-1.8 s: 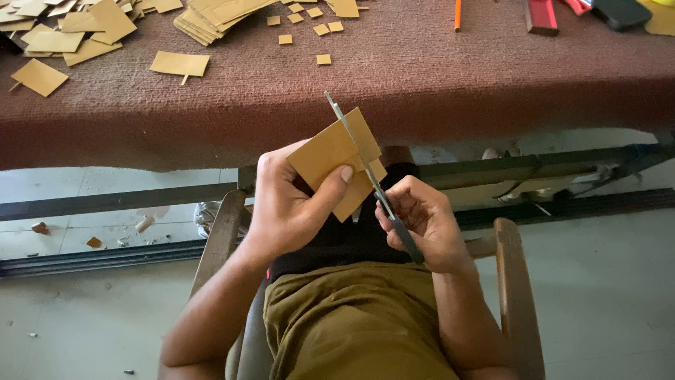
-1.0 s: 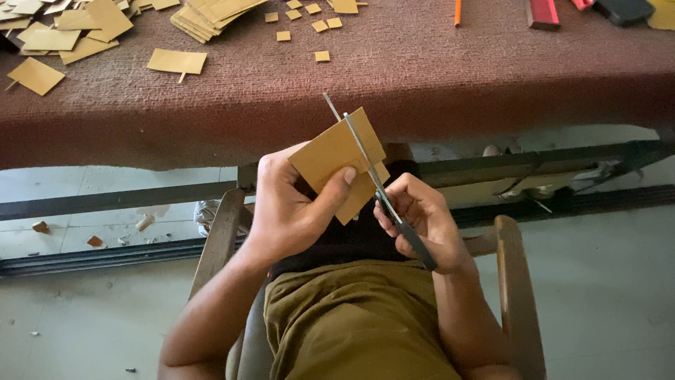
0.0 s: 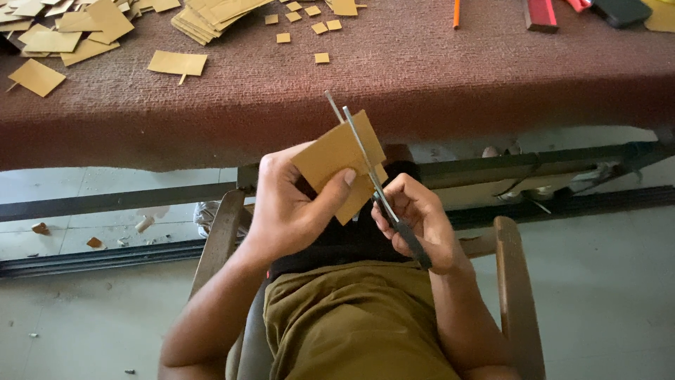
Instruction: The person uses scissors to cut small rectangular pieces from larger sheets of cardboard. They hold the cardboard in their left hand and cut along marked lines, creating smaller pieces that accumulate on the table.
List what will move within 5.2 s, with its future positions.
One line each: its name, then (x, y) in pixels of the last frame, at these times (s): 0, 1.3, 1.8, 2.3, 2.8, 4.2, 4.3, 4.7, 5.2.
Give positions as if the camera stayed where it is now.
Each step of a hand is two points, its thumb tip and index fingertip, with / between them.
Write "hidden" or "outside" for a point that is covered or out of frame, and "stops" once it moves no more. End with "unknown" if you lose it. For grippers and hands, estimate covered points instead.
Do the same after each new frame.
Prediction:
scissors with gray and white handles: (378, 186) (375, 189) (371, 188) (382, 182) (373, 187) (369, 193) (369, 192) (369, 193) (360, 191)
tan cardboard sheet with marked lines: (342, 164) (341, 164) (335, 162) (355, 147) (256, 104) (321, 147) (323, 147) (324, 146) (313, 143)
left hand: (343, 170)/(344, 182) (348, 168)/(346, 180) (342, 166)/(342, 178) (352, 167)/(349, 153) (233, 100)/(215, 89) (326, 156)/(319, 104) (327, 156)/(320, 104) (327, 156)/(320, 104) (317, 154)/(312, 102)
right hand: (387, 237)/(379, 208) (380, 239)/(378, 206) (376, 233)/(378, 210) (383, 229)/(378, 199) (393, 240)/(380, 215) (393, 240)/(372, 217) stops

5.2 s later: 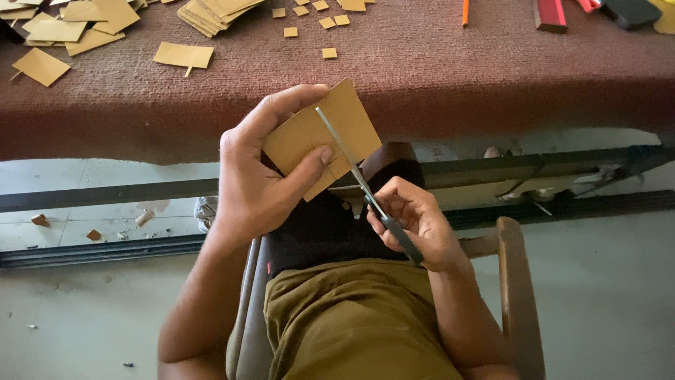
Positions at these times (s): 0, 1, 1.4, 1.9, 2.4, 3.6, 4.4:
scissors with gray and white handles: (366, 188) (363, 190) (365, 193) (363, 192) (358, 195) (602, 265) (372, 178)
tan cardboard sheet with marked lines: (322, 138) (326, 145) (329, 146) (329, 150) (327, 157) (276, 104) (313, 95)
left hand: (326, 149)/(322, 96) (335, 170)/(329, 106) (336, 168)/(334, 107) (337, 171)/(336, 109) (334, 177)/(339, 116) (262, 110)/(236, 49) (308, 111)/(289, 101)
right hand: (379, 232)/(375, 217) (376, 232)/(374, 218) (375, 234)/(373, 217) (377, 236)/(371, 218) (374, 238)/(369, 222) (511, 271)/(564, 224) (381, 216)/(373, 198)

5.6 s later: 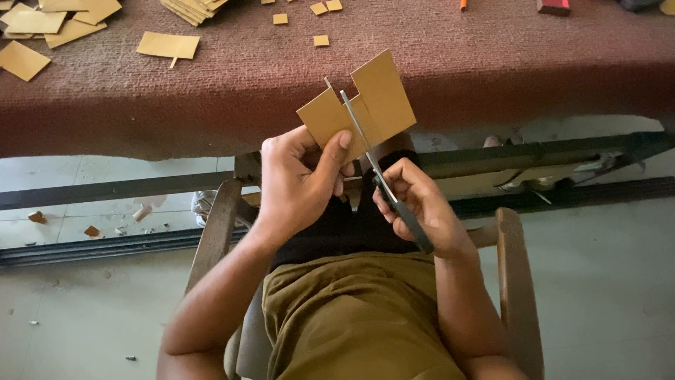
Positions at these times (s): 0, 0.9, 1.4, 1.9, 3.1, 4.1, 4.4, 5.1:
scissors with gray and white handles: (379, 175) (373, 172) (377, 172) (382, 173) (378, 179) (365, 168) stops
tan cardboard sheet with marked lines: (361, 111) (353, 111) (363, 121) (375, 132) (380, 150) (378, 143) (375, 144) (383, 165)
left hand: (344, 132)/(344, 162) (340, 135)/(340, 164) (351, 144)/(347, 175) (364, 148)/(355, 186) (349, 143)/(353, 163) (349, 134)/(349, 148) (349, 131)/(349, 147) (334, 117)/(343, 130)
right hand: (386, 223)/(378, 187) (374, 216)/(379, 198) (379, 216)/(380, 195) (382, 220)/(380, 193) (372, 224)/(376, 193) (360, 211)/(370, 170) (364, 207)/(368, 163) (368, 212)/(364, 159)

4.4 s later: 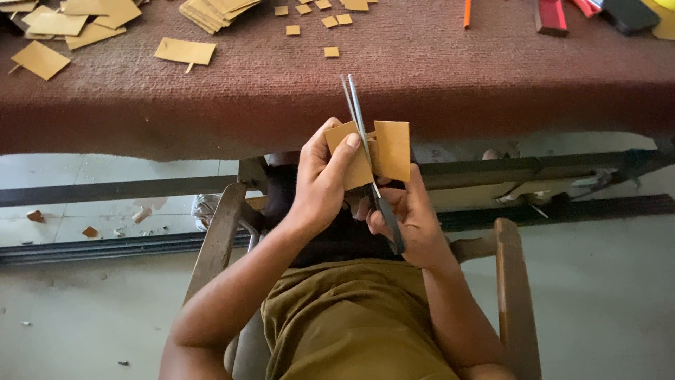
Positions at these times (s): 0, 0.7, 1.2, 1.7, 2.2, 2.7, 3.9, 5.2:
scissors with gray and white handles: (370, 174) (370, 177) (397, 163) (376, 181) (402, 166) (387, 176) (389, 190) (389, 192)
tan cardboard sheet with marked lines: (383, 151) (391, 172) (426, 159) (387, 175) (313, 94) (359, 135) (359, 151) (350, 148)
small tan cardboard rectangle: hidden (344, 148) (285, 73) (250, 15) stops
left hand: (358, 138)/(357, 153) (345, 124)/(353, 137) (268, 49)/(277, 57) (359, 164)/(403, 138) (296, 102)/(274, 108) (347, 137)/(334, 139) (366, 160)/(353, 183) (347, 147)/(343, 180)
right hand: (370, 212)/(375, 169) (375, 216)/(372, 165) (404, 201)/(409, 152) (376, 211)/(379, 186) (403, 213)/(398, 179) (402, 233)/(387, 194) (403, 257)/(382, 204) (405, 260)/(378, 202)

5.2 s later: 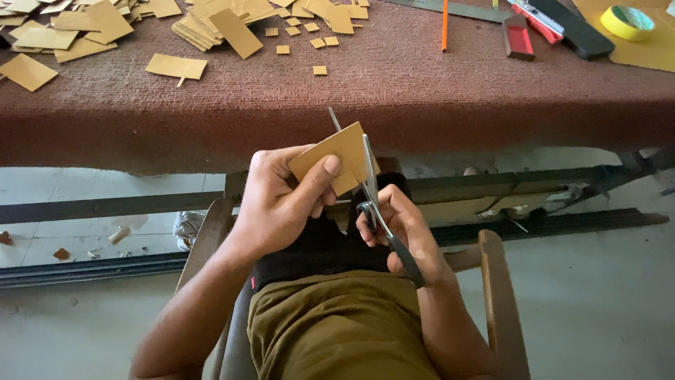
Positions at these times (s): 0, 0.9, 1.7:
tan cardboard sheet with marked lines: (335, 161) (331, 164) (339, 175)
right hand: (392, 270)/(364, 215) (372, 257)/(367, 219) (366, 251)/(370, 222)

